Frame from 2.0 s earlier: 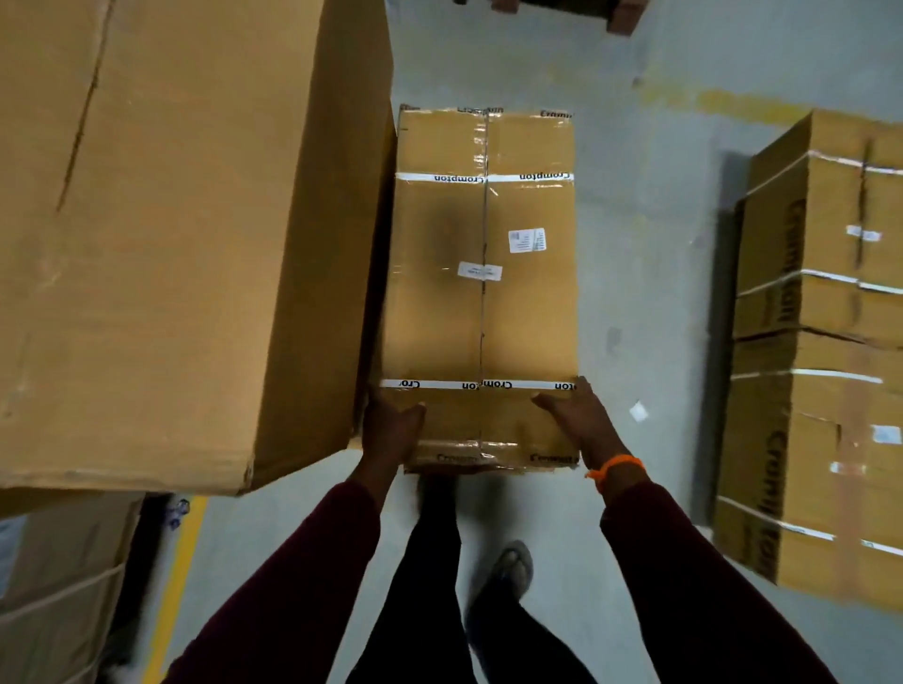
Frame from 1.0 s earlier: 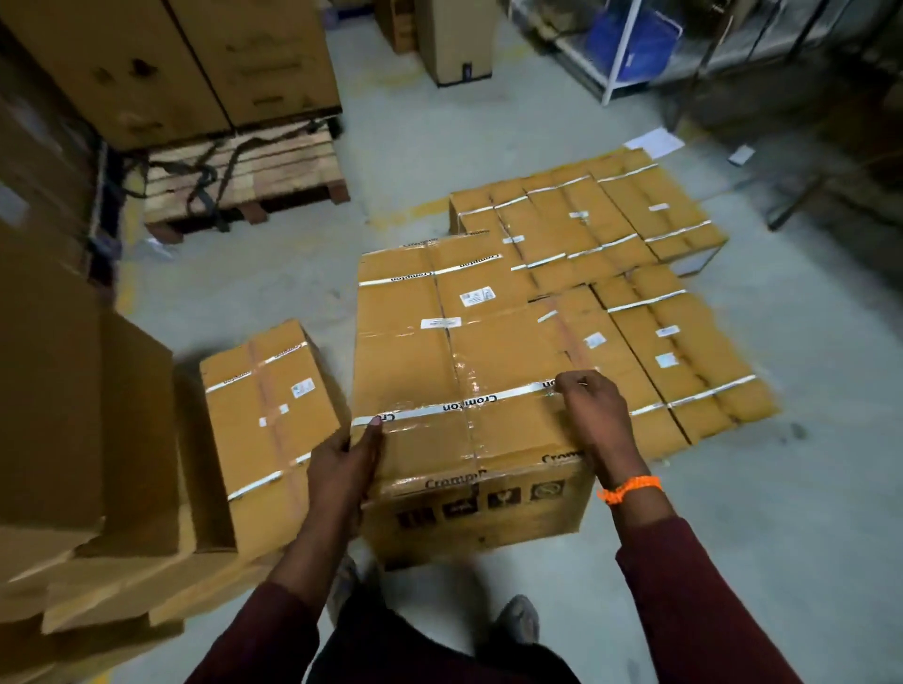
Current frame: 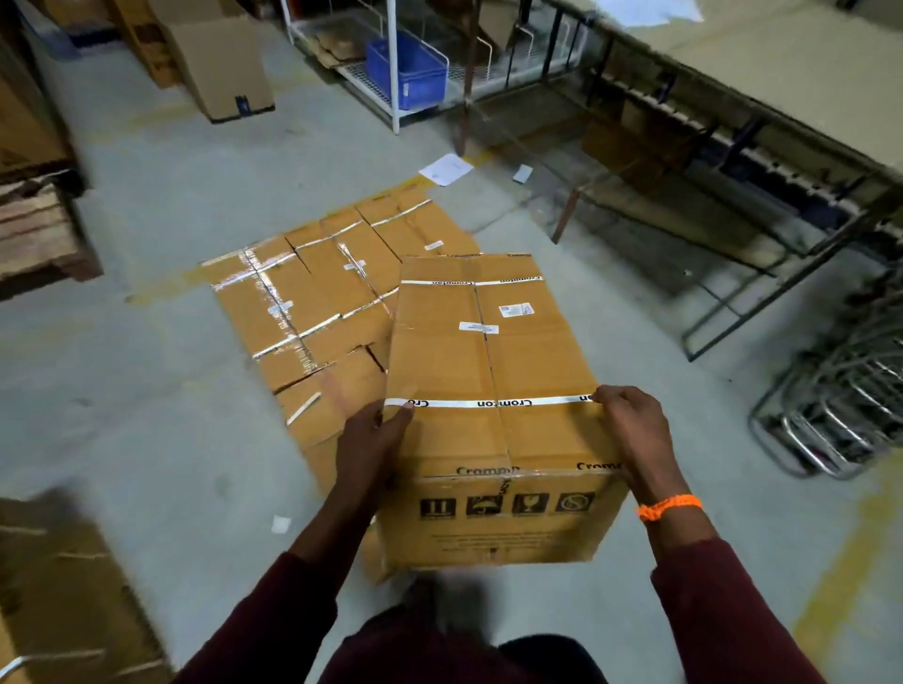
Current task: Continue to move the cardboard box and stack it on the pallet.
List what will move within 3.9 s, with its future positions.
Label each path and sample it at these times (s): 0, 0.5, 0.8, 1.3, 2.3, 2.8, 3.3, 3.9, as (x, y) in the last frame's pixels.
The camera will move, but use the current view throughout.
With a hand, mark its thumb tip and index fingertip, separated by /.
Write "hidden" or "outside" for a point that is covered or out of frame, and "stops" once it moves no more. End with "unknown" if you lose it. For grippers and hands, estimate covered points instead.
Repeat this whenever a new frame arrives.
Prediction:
strapped Crompton carton with clear tape: (491, 381) (701, 309) (710, 271) (622, 271) (550, 339) (547, 341) stops
left hand: (409, 402)/(402, 397) (620, 321)/(595, 329) (638, 302)/(613, 303) (590, 324)/(582, 326) (552, 403)/(528, 406) (576, 413)/(531, 408) (566, 430)/(530, 414) (565, 437)/(531, 417)
right hand: (598, 389)/(592, 392) (748, 327)/(734, 334) (749, 281)/(739, 286) (667, 281)/(663, 277) (594, 358)/(591, 353) (580, 366)/(580, 347) stops

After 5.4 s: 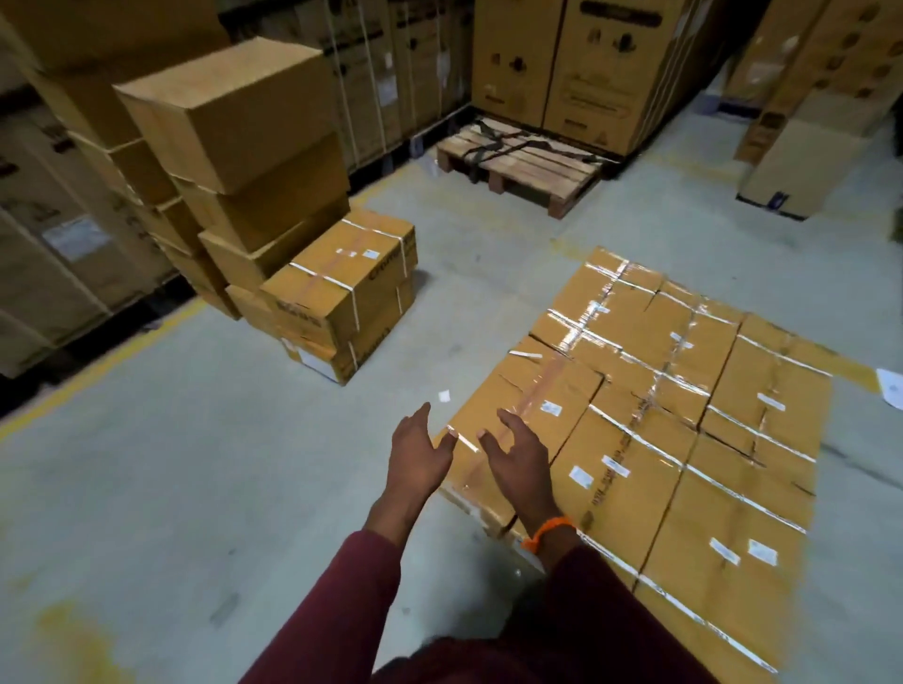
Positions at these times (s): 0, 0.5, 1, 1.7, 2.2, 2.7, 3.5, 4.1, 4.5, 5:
strapped Crompton carton with brown tape: (343, 275) (343, 275) (343, 275) (350, 265) (368, 237) (500, 227) (606, 267) (601, 286) (597, 296) (593, 294)
left hand: (451, 430)/(424, 404) (345, 304)/(331, 291) (293, 238)/(289, 233) (305, 269)/(287, 266) (327, 221)/(322, 225) (465, 204)/(466, 215) (565, 257)/(563, 258) (539, 300)/(544, 307) (541, 308)/(542, 316) (539, 318)/(546, 316)
right hand: (480, 433)/(495, 413) (352, 291)/(367, 287) (318, 243)/(337, 249) (342, 279)/(358, 290) (384, 242)/(392, 250) (541, 241)/(539, 246) (635, 308)/(637, 302) (624, 334)/(619, 341) (616, 354)/(614, 341) (614, 349)/(612, 338)

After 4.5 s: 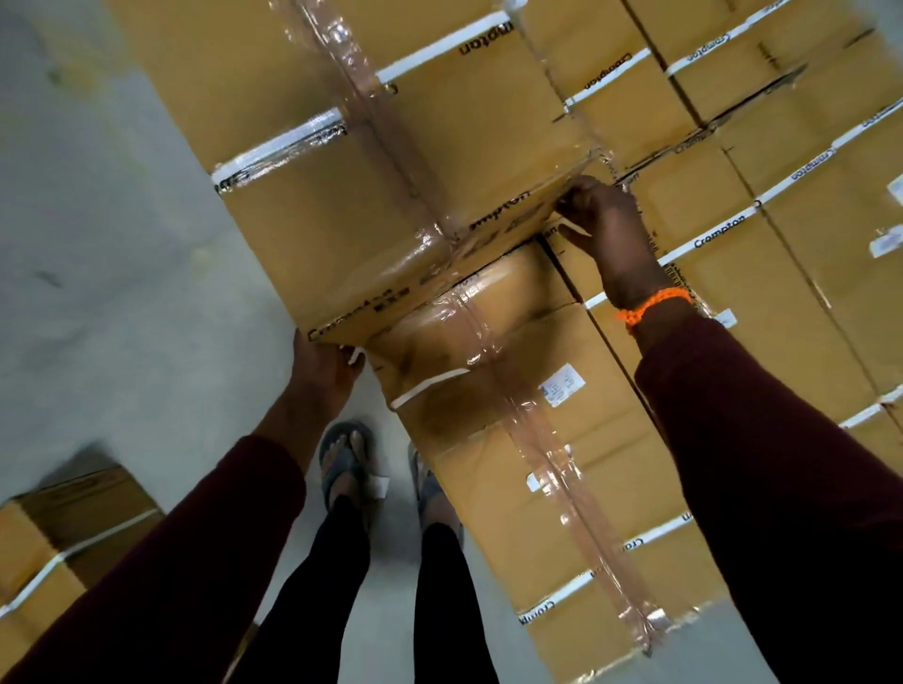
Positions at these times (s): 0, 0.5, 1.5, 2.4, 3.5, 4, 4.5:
strapped Crompton carton with brown tape: (370, 127) (362, 137) outside stops
dented strapped Crompton carton: (63, 550) (63, 550) (63, 550) outside hidden hidden hidden
left hand: (327, 302)/(343, 300) (353, 319)/(352, 296) (196, 479)/(213, 471) outside unknown
right hand: (579, 204)/(551, 187) (569, 203)/(535, 183) (349, 436)/(384, 386) outside/(229, 658) unknown

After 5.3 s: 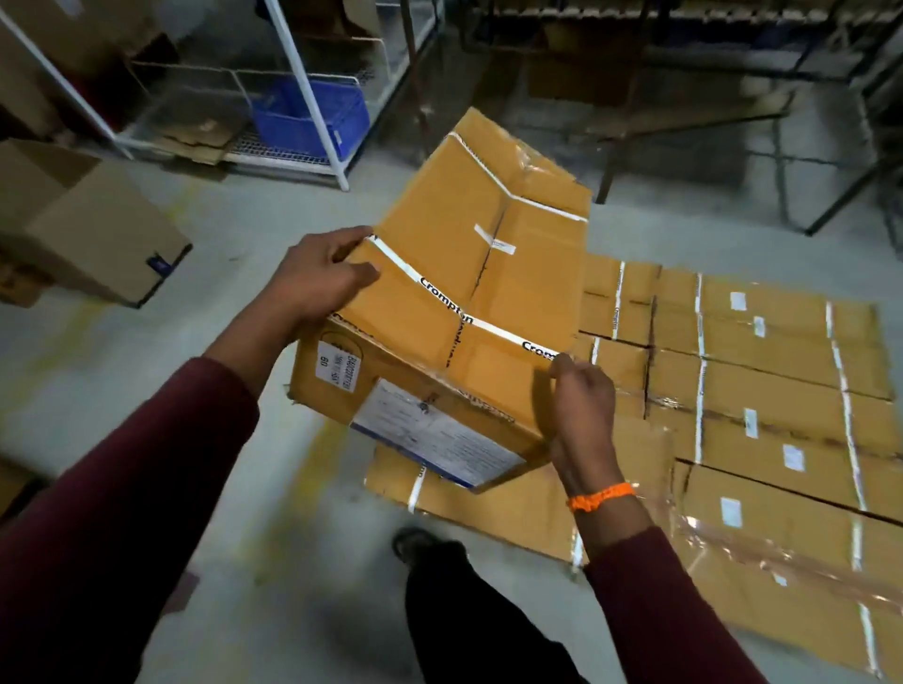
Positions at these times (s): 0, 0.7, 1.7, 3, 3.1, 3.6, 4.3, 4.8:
dented strapped Crompton carton: (466, 289) (408, 228) (549, 342) (545, 372) (546, 374) (551, 377) (555, 379) (559, 385)
left hand: (383, 266)/(376, 226) (313, 169)/(333, 146) (486, 251)/(510, 247) (491, 275)/(507, 280) (490, 275)/(507, 279) (488, 273)/(491, 282) (468, 265)/(467, 275) (465, 270)/(475, 278)
right hand: (557, 359)/(546, 367) (364, 268)/(392, 287) (454, 317)/(467, 342) (419, 352)/(450, 366) (419, 346)/(449, 364) (419, 350)/(446, 361) (420, 345)/(442, 364) (418, 352)/(439, 367)

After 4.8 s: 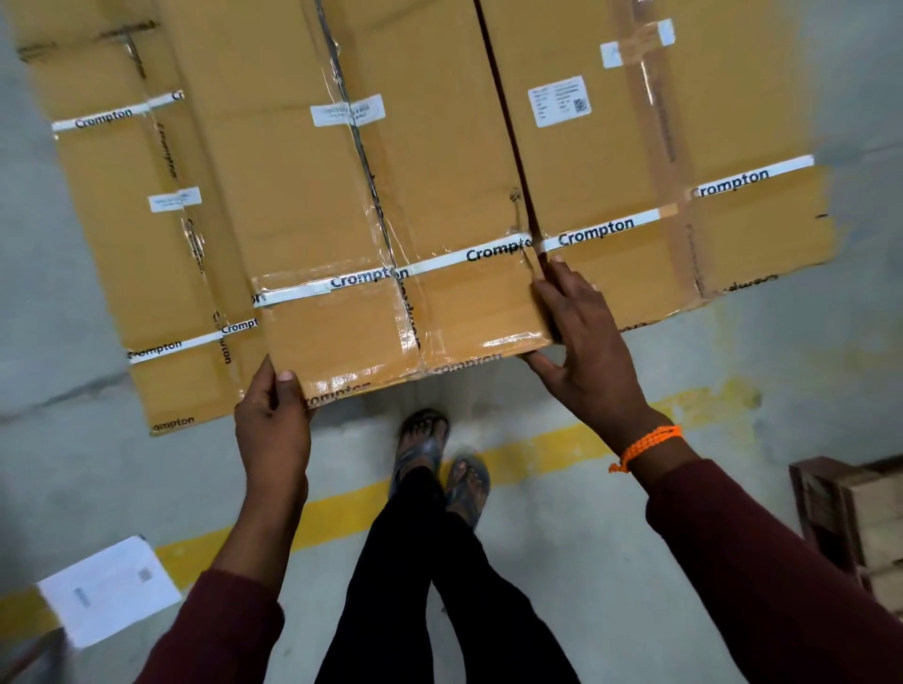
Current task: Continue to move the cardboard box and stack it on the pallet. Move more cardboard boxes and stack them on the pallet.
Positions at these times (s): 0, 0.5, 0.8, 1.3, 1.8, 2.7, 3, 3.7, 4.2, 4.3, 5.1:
dented strapped Crompton carton: (364, 162) (350, 124) stops
left hand: (284, 371)/(286, 341) (690, 381)/(633, 308) outside outside unknown
right hand: (524, 346)/(541, 279) (723, 441)/(724, 382) outside outside unknown

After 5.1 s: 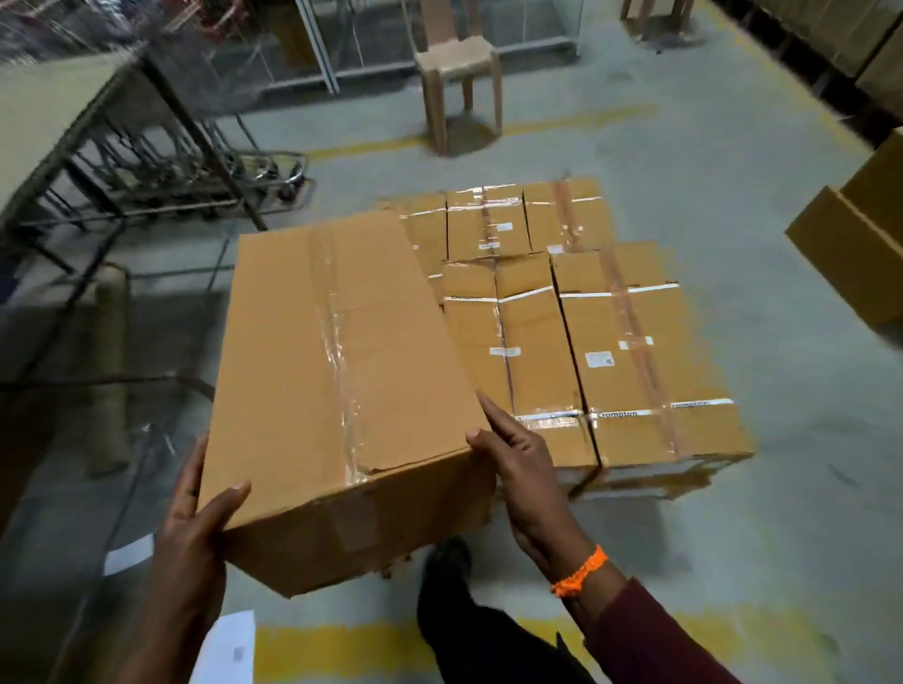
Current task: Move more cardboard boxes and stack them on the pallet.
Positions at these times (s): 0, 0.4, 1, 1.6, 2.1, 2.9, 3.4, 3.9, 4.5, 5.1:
plain taped cardboard box: (346, 381) (354, 357) (375, 357) (388, 362) (387, 359) (381, 354) (379, 358) (379, 358) hidden hidden
left hand: (246, 480)/(208, 430) (268, 433)/(257, 392) (291, 425)/(288, 387) (325, 411)/(328, 387) (325, 414)/(329, 384) (329, 399)/(329, 386) (398, 469)/(407, 462) (670, 532)/(666, 517) outside outside
right hand: (470, 433)/(475, 390) (415, 402)/(421, 369) (415, 424)/(420, 392) (409, 463)/(449, 429) (415, 458)/(443, 431) (406, 456)/(441, 425) (424, 505)/(447, 499) (686, 537)/(700, 530) outside outside

